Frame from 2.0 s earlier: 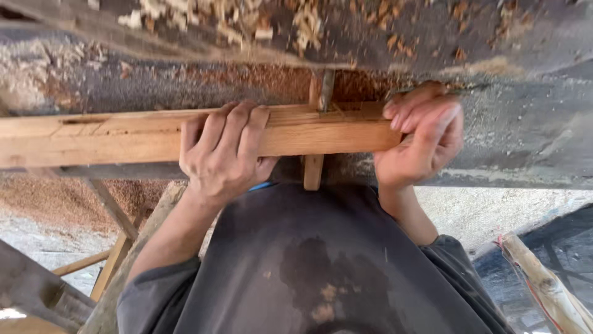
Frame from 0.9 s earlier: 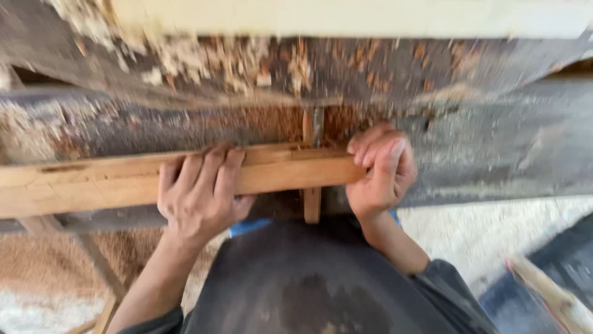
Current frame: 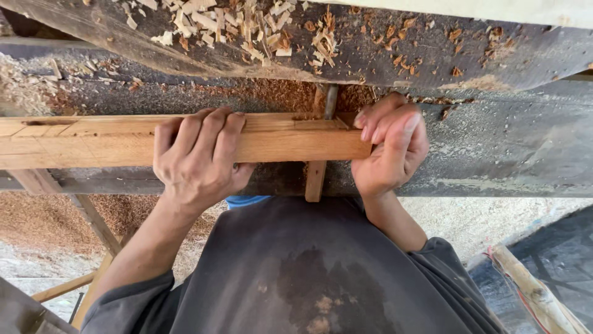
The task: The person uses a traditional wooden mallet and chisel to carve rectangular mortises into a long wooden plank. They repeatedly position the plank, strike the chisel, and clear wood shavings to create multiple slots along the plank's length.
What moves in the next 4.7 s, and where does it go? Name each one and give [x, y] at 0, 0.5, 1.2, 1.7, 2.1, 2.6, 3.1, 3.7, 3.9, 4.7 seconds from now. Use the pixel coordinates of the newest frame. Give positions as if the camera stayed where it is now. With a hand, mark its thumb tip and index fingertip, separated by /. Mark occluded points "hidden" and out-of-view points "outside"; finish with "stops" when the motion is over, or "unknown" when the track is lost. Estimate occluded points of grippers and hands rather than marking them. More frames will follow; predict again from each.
long wooden plank with mortises: [35, 142] [59, 134] [57, 134] [61, 169] [102, 215] [167, 208] hidden hidden outside [309, 143]
left hand: [249, 140]/[245, 110] [272, 143]/[264, 112] [259, 138]/[254, 109] [278, 158]/[275, 139] [299, 212]/[285, 190] [290, 214]/[223, 147] unknown
right hand: [425, 121]/[393, 135] [445, 115]/[407, 133] [434, 115]/[402, 134] [384, 149]/[376, 142] [360, 210]/[387, 183] [551, 281]/[546, 199] [288, 244]/[293, 195] [429, 183]/[453, 139] [470, 173]/[501, 123] [460, 162]/[504, 131]

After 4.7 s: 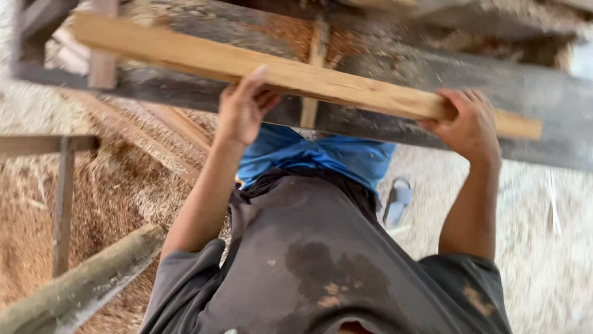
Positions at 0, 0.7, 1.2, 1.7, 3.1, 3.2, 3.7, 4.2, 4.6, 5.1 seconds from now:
long wooden plank with mortises: [310, 82] [324, 100] [352, 106] [345, 100] [344, 81] [344, 82] [346, 75] [347, 71] [348, 92] [349, 84]
left hand: [256, 71]/[262, 67] [270, 103]/[278, 103] [302, 129]/[292, 124] [287, 115]/[286, 75] [281, 72]/[286, 58] [280, 74]/[287, 60] [282, 62]/[288, 50] [281, 75]/[288, 49] [279, 99]/[280, 61] [280, 77]/[281, 60]
right hand: [423, 122]/[444, 89] [377, 133]/[408, 101] [354, 121]/[367, 85] [352, 122]/[372, 83] [364, 95]/[378, 83] [366, 94]/[377, 83] [366, 89]/[378, 77] [362, 91]/[382, 71] [366, 101]/[378, 83] [369, 96]/[380, 89]

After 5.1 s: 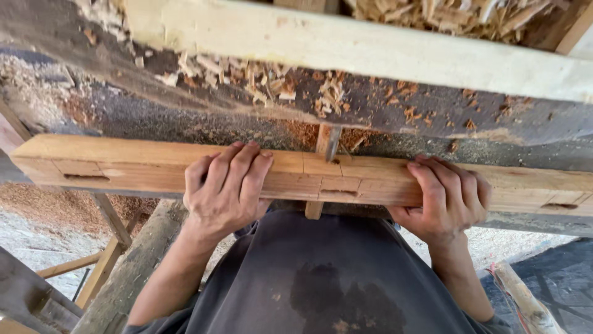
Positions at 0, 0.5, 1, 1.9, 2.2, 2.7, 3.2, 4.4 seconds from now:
long wooden plank with mortises: [363, 180] [359, 166] [362, 176] [363, 172] [365, 178] [365, 170] [366, 181] [371, 176]
left hand: [264, 173]/[263, 151] [250, 159]/[254, 136] [255, 172]/[257, 146] [265, 172]/[260, 149] [260, 172]/[262, 149] [252, 167]/[259, 142] [254, 174]/[259, 146] [263, 161]/[266, 142]
right hand: [391, 184]/[412, 165] [391, 186]/[416, 153] [386, 186]/[414, 159] [386, 187]/[415, 160] [386, 188]/[414, 159] [389, 178]/[418, 154] [394, 181]/[416, 161] [392, 186]/[422, 160]

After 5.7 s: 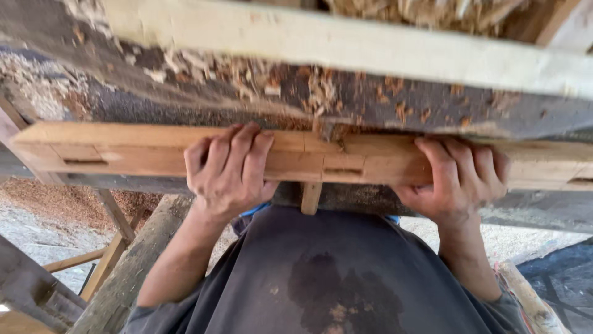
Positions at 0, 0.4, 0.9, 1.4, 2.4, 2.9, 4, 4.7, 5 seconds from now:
long wooden plank with mortises: [368, 160] [369, 177] [374, 175] [368, 164] [373, 170] [374, 167] [375, 156] [373, 176] [378, 174]
left hand: [264, 159]/[262, 139] [274, 182]/[236, 147] [244, 176]/[238, 149] [241, 168]/[226, 142] [253, 169]/[233, 143] [245, 159]/[231, 134] [262, 146]/[227, 117] [260, 164]/[241, 139] [270, 179]/[246, 147]
right hand: [404, 166]/[426, 147] [391, 179]/[419, 155] [399, 177]/[424, 162] [399, 172]/[426, 147] [390, 179]/[426, 154] [393, 166]/[428, 143] [381, 161]/[426, 137] [386, 185]/[424, 159] [404, 175]/[429, 157]

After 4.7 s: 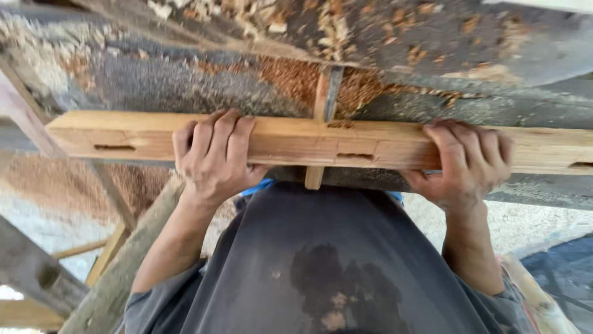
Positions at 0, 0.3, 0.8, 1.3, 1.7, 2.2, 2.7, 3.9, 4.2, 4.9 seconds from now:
long wooden plank with mortises: [378, 145] [383, 143] [382, 140] [384, 139] [386, 136] [383, 130] [378, 145] [355, 143] [357, 134] [370, 134]
left hand: [263, 134]/[245, 108] [274, 149]/[249, 116] [263, 141]/[249, 114] [263, 138]/[249, 110] [262, 132]/[249, 102] [274, 120]/[241, 92] [273, 130]/[242, 97] [233, 134]/[216, 106] [231, 125]/[227, 99] [249, 115]/[237, 91]
right hand: [391, 156]/[429, 128] [409, 146]/[434, 127] [411, 143]/[437, 129] [410, 144]/[438, 127] [419, 140]/[439, 122] [409, 144]/[441, 115] [395, 157]/[431, 126] [371, 151]/[405, 132] [389, 147]/[418, 128] [404, 138]/[427, 120]

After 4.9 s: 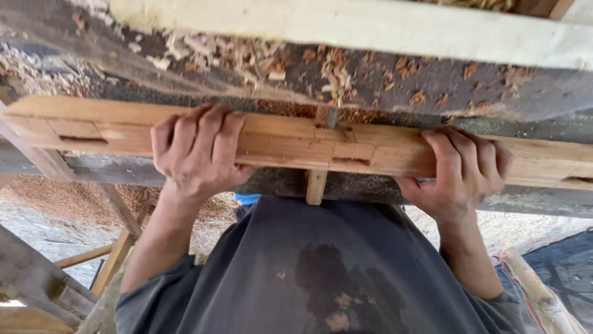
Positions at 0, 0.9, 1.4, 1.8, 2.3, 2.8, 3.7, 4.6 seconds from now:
long wooden plank with mortises: [373, 148] [342, 195] [346, 185] [351, 166] [296, 139] [129, 182] [90, 139] [91, 134]
left hand: [247, 133]/[235, 108] [259, 189]/[236, 187] [263, 186]/[246, 186] [290, 201]/[263, 189] [237, 166]/[205, 148] [247, 209]/[198, 149] [246, 149]/[230, 131] [248, 144]/[231, 126]
right hand: [409, 150]/[432, 132] [371, 197]/[402, 195] [390, 193]/[417, 189] outside outside [522, 177]/[491, 183] [491, 174]/[460, 180] [503, 162]/[468, 174]

